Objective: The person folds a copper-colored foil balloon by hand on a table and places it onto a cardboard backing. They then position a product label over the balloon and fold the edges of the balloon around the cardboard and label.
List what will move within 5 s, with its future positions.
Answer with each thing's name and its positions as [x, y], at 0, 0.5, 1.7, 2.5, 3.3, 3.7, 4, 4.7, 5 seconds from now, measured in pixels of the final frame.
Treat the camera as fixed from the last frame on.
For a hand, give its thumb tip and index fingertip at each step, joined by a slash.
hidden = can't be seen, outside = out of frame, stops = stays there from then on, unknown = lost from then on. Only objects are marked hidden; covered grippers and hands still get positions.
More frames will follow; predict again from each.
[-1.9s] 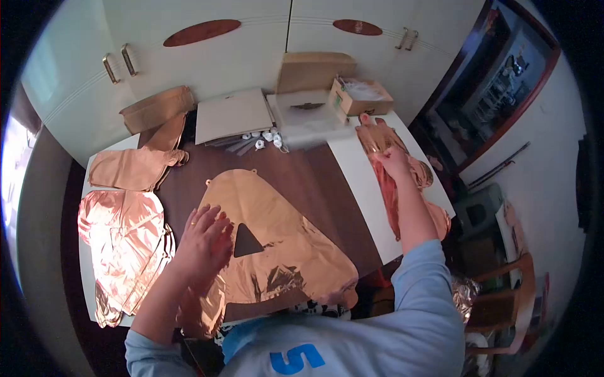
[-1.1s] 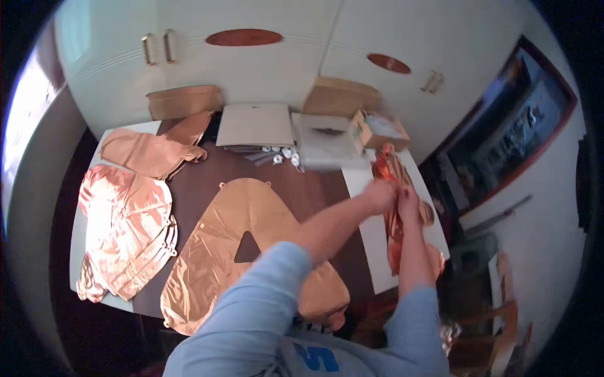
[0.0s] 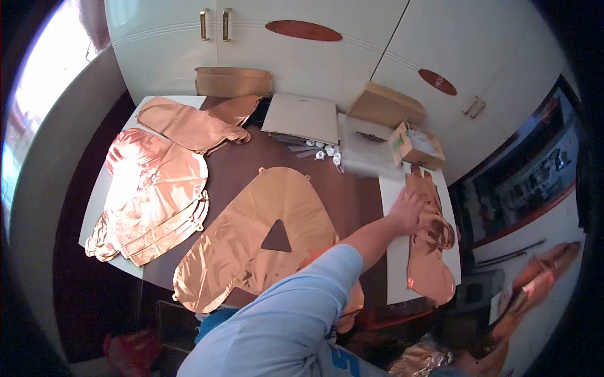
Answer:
copper foil curved letter balloon: [528, 292] [293, 231] [290, 233] [275, 228] stops
copper foil letter L balloon: [198, 125] [198, 125] [194, 123] [192, 121] [192, 120] [145, 68] [178, 48] [280, 175] [270, 248]
left hand: [423, 228]/[421, 200] [240, 227]/[242, 209] [231, 131]/[232, 130] [228, 125]/[226, 115] [218, 117]/[215, 121] [133, 35]/[131, 38] [153, 41]/[154, 39] [253, 272]/[260, 244] [253, 274]/[261, 241]
right hand: [528, 268]/[523, 263] [291, 176]/[296, 179] [268, 152]/[267, 148] [243, 137]/[244, 137] [224, 135]/[229, 123] [224, 142]/[231, 125] [213, 83]/[235, 47] [365, 148]/[368, 131] [320, 296]/[317, 287]

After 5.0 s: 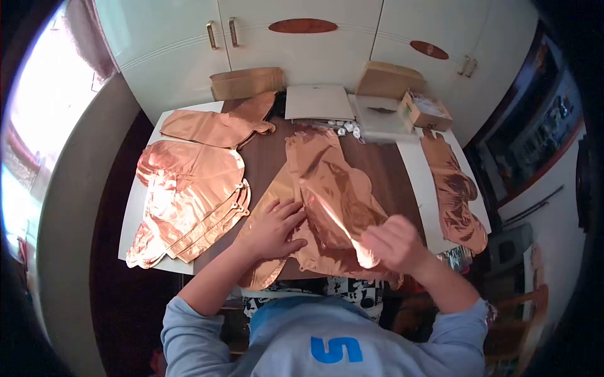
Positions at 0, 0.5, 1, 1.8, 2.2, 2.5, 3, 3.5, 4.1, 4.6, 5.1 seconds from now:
copper foil curved letter balloon: [363, 193] [363, 193] [363, 193] [363, 193] [364, 205] [363, 204] [358, 204] [344, 207] stops
copper foil letter L balloon: [326, 193] [323, 199] [323, 202] [310, 169] stops
left hand: [304, 244]/[306, 212] [295, 223]/[291, 200] [307, 220]/[305, 195] [315, 200]/[313, 185] [330, 198]/[331, 181] [329, 197]/[330, 180] [330, 202]/[331, 180] [330, 201]/[328, 181] [329, 202]/[327, 178] [327, 201]/[326, 178] [322, 211]/[327, 193]
right hand: [371, 246]/[367, 235] [360, 270]/[360, 263] [358, 279]/[354, 268] [370, 278]/[365, 258] [358, 181]/[366, 178] [351, 174]/[363, 174] [345, 175]/[347, 164] [341, 199]/[338, 183] [345, 196]/[340, 174] [340, 197]/[335, 174] [338, 205]/[334, 175]

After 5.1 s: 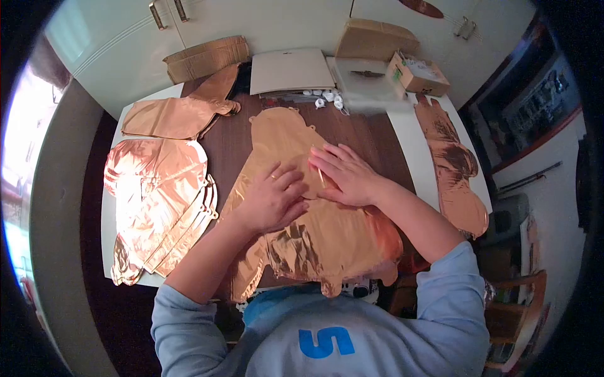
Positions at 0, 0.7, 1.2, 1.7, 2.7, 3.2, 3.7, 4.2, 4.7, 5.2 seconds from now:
copper foil curved letter balloon: [326, 193] [337, 213] [343, 229] [340, 234] [322, 232] [334, 238] [339, 238] [349, 236] [354, 239] [313, 239]
left hand: [301, 206]/[305, 185] [307, 220]/[308, 190] [309, 223]/[310, 192] [309, 224]/[309, 192] [307, 216]/[308, 191] stops
right hand: [320, 194]/[313, 159] [368, 286]/[363, 288] [374, 269]/[360, 279] [375, 262]/[363, 264] [318, 283]/[314, 274] [352, 274]/[356, 265] [369, 265]/[365, 266] [371, 265]/[367, 261] [354, 265]/[358, 264] [325, 289]/[324, 276]

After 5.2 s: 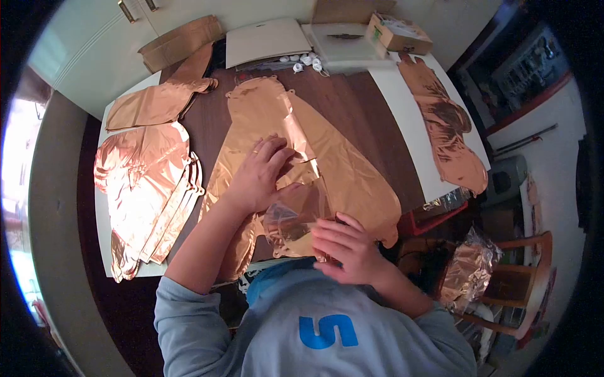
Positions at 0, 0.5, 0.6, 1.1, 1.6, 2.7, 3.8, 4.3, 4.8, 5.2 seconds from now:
copper foil letter A balloon: [340, 174] [340, 174] [340, 174] [340, 174] [340, 174] [340, 174] [333, 169] [278, 176] [285, 180] [278, 176]
left hand: [295, 183]/[295, 151] [298, 184]/[293, 151] [297, 185]/[292, 152] [297, 183]/[294, 151] [318, 178]/[298, 148] [323, 180]/[297, 147] [324, 180]/[303, 150] [307, 173]/[296, 146] [291, 156]/[294, 143] [257, 150]/[256, 139]
right hand: [321, 255]/[318, 241] [327, 218]/[322, 191] [328, 217]/[323, 190] [330, 217]/[324, 185] [330, 217]/[322, 186] [345, 247]/[337, 237] [382, 203]/[395, 178] [305, 224]/[298, 200] [307, 180]/[308, 143] [303, 189]/[303, 147]

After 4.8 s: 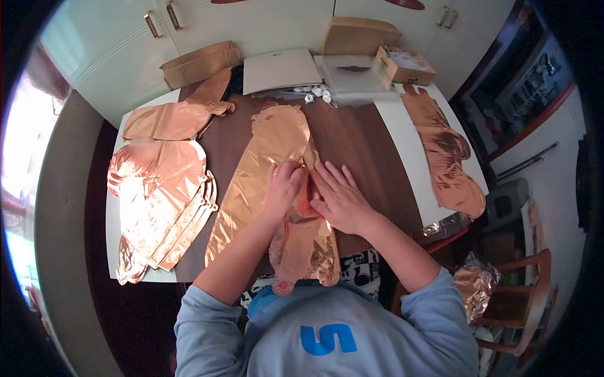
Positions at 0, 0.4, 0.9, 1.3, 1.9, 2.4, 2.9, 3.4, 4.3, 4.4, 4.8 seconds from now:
copper foil letter A balloon: [293, 203] [287, 198] [283, 199] [286, 201] [289, 204] [283, 202] [278, 200] [277, 199] [280, 205] stops
copper foil letter L balloon: [283, 141] [283, 141] [276, 144] [273, 144] [272, 130] [277, 133] [275, 137] [275, 136] [267, 130] stops
left hand: [299, 181]/[303, 169] [270, 174]/[269, 163] [268, 184]/[267, 173] [268, 187]/[267, 175] [307, 158]/[308, 146] [269, 164]/[258, 144] [261, 179]/[254, 157] [262, 179]/[257, 159] [300, 161]/[301, 141] [301, 162]/[301, 141] [305, 168]/[301, 140]
right hand: [313, 204]/[316, 170] [309, 211]/[312, 173] [307, 216]/[304, 176] [311, 216]/[305, 176] [312, 222]/[305, 180] [316, 203]/[313, 163] [299, 199]/[296, 163] unknown

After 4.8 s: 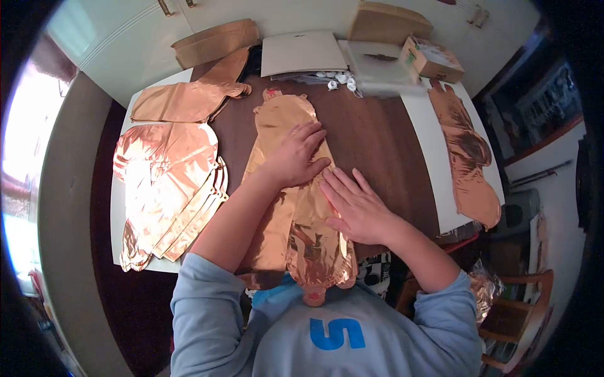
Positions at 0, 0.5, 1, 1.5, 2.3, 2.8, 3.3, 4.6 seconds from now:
copper foil letter A balloon: [297, 198] [298, 197] [300, 195] [285, 203] [299, 193] [308, 196] [311, 184] [315, 185]
copper foil letter L balloon: [285, 118] [287, 116] [285, 113] [282, 131] [282, 131] [282, 131] [288, 126] [298, 120]
left hand: [325, 161]/[323, 130] [332, 160]/[322, 126] [331, 151]/[321, 118] [232, 285]/[223, 284] [316, 276]/[316, 254] [306, 239]/[296, 196] [295, 212]/[284, 169] [296, 135]/[272, 109]
right hand: [326, 224]/[325, 182] [324, 230]/[324, 186] [329, 252]/[326, 207] [332, 252]/[323, 209] [337, 253]/[326, 211] [345, 209]/[333, 195] [306, 225]/[297, 208] [316, 124]/[317, 105]

